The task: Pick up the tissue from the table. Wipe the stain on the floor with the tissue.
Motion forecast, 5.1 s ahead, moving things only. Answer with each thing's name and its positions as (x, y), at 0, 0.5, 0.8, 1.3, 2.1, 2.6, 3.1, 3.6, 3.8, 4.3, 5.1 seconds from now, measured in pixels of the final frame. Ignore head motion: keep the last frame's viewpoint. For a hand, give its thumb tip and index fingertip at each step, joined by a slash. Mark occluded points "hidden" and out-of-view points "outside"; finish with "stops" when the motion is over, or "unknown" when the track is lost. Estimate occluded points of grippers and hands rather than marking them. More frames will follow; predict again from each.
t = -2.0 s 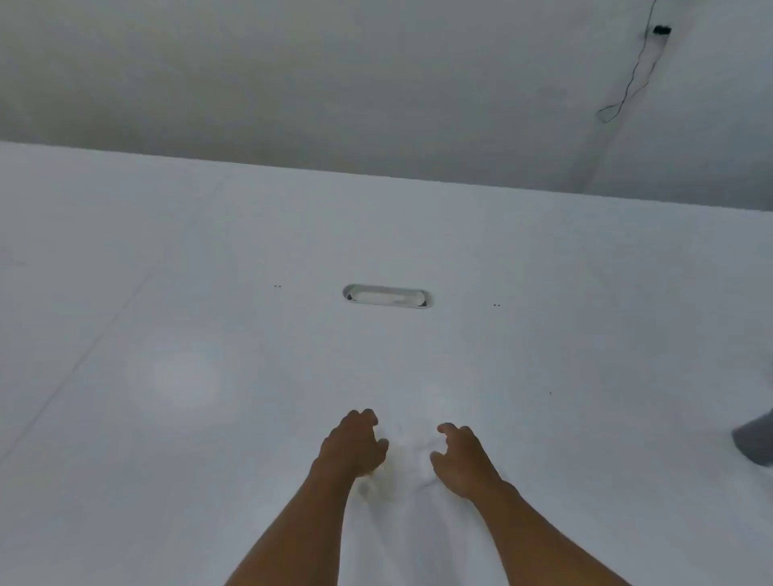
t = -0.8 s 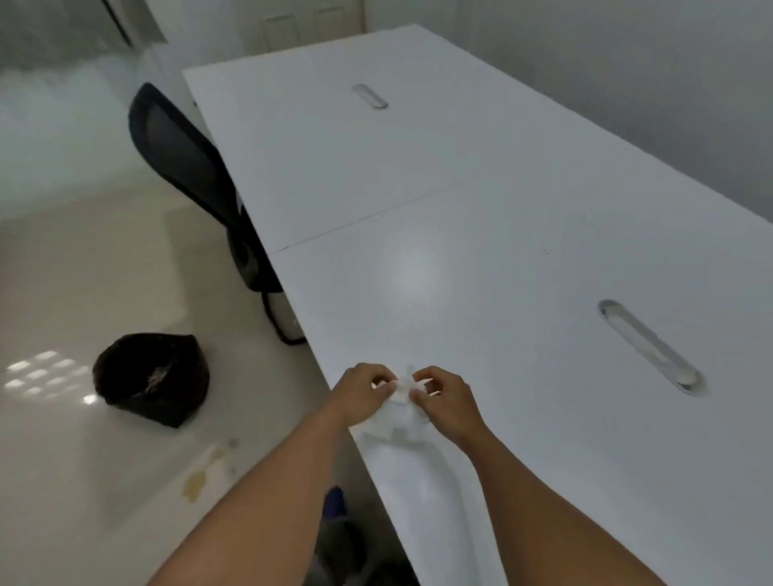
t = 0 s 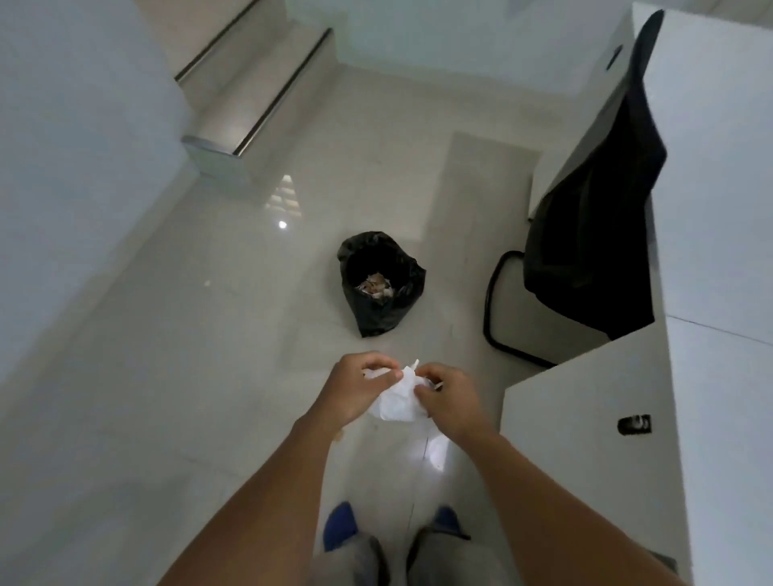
white paper tissue: (401, 396) (374, 379) (385, 376) (386, 378) (395, 374) (392, 392) (376, 411) (332, 415) (328, 431) (332, 433) (346, 441)
left hand: (400, 374)/(400, 370) (369, 366)/(370, 362) (345, 365)/(345, 360) (315, 388)/(311, 375) (312, 392)/(309, 377) stops
right hand: (422, 388)/(411, 380) (382, 366)/(378, 362) (386, 369)/(386, 356) (394, 387)/(387, 377) (400, 383)/(397, 378) (398, 400)/(395, 393) (379, 416)/(378, 413) (334, 415)/(333, 411) (333, 433)/(326, 424) (334, 434)/(338, 435) (348, 442)/(359, 443)

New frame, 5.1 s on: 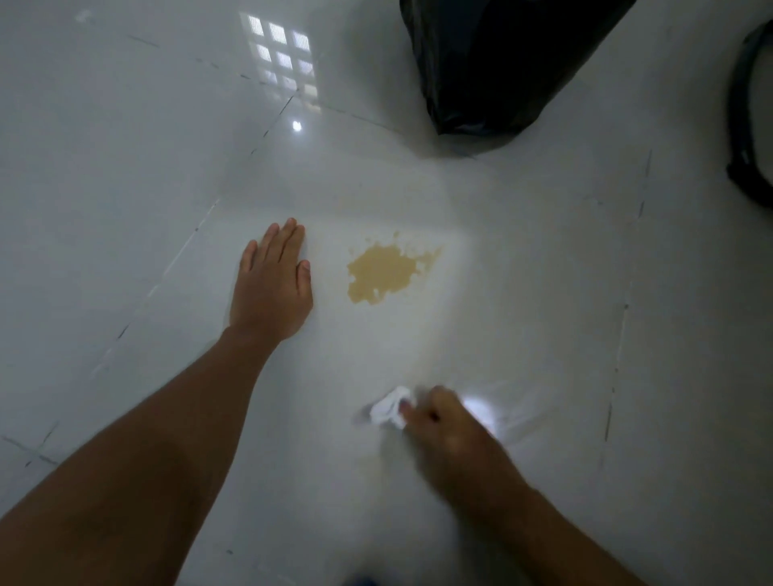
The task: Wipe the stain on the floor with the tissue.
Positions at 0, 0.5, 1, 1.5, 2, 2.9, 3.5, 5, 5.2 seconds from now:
white paper tissue: (391, 407) (498, 325) (372, 378) (434, 396) (494, 257) (333, 224) (344, 318) (354, 297) (376, 311)
left hand: (302, 265)/(296, 229) (300, 263)/(295, 226) (306, 267)/(301, 231) (307, 268)/(299, 233) (305, 270)/(297, 236) (294, 254)/(285, 210) (288, 254)/(282, 221) stops
right hand: (396, 408)/(428, 417) (497, 350)/(492, 338) (389, 402)/(386, 407) (456, 402)/(448, 390) (513, 261)/(513, 278) (349, 235)/(339, 227) (372, 338)/(357, 330) (371, 314)/(350, 292) (385, 320)/(380, 317)

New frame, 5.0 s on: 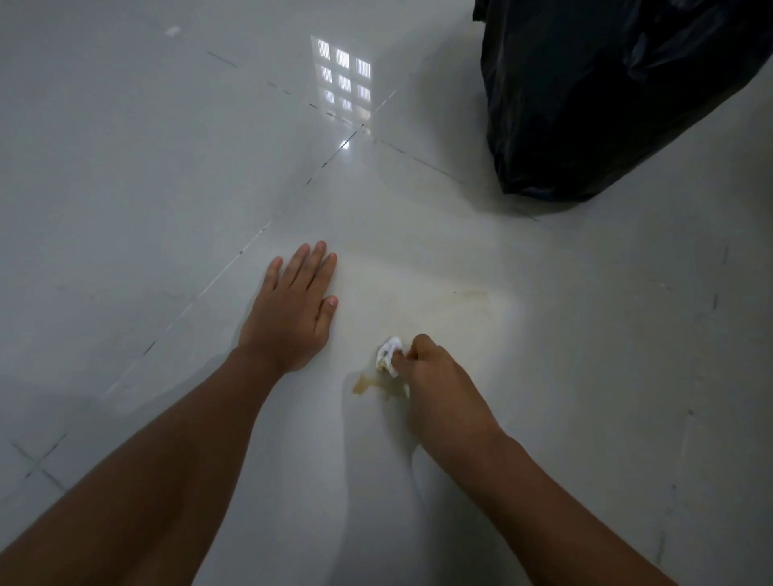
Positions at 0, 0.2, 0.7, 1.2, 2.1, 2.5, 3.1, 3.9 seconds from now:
white paper tissue: (389, 356) (409, 373) (352, 360) (473, 281) (460, 276) (507, 292) (436, 301) (535, 351)
right hand: (405, 378)/(385, 349) (418, 386)/(412, 380) (361, 370)/(350, 354) (481, 283)/(482, 290) (477, 294)/(474, 291) (523, 306)/(527, 307) (441, 316)/(440, 333) (548, 366)/(541, 366)

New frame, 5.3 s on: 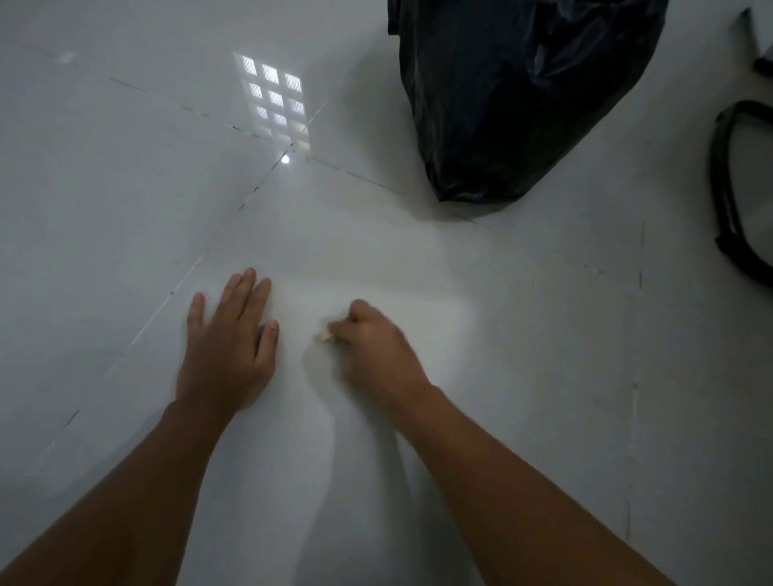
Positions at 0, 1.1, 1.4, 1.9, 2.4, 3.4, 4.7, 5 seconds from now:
white paper tissue: (326, 333) (398, 388) (383, 395) (354, 407) (478, 259) (482, 424) (415, 285) (316, 385)
right hand: (350, 355)/(342, 350) (457, 357)/(449, 373) (389, 419)/(388, 420) (368, 442)/(358, 431) (490, 268)/(493, 274) (489, 467)/(482, 462) (419, 301)/(417, 309) (334, 409)/(321, 395)

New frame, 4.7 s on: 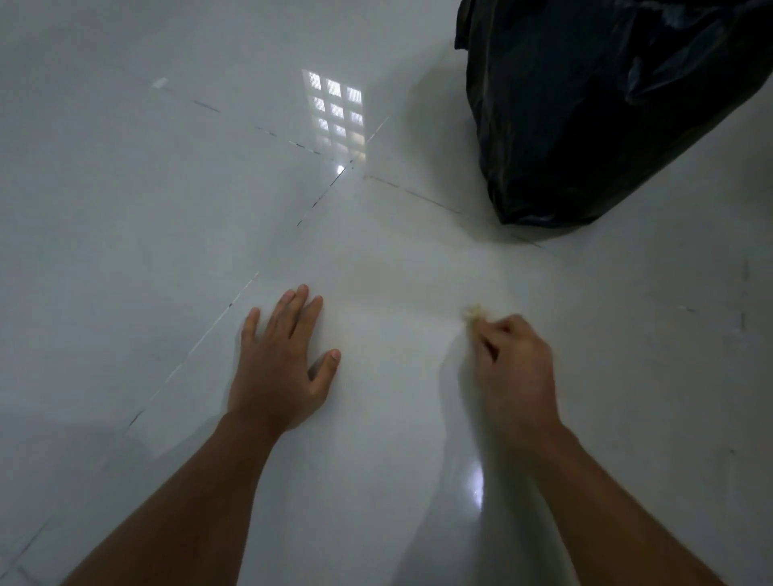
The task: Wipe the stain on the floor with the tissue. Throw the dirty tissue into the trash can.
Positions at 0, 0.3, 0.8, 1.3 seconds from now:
white paper tissue: (475, 317) (366, 416) (498, 390) (509, 414)
right hand: (480, 335)/(477, 343) (383, 446)/(370, 428) (499, 411)/(490, 403) (525, 442)/(516, 425)

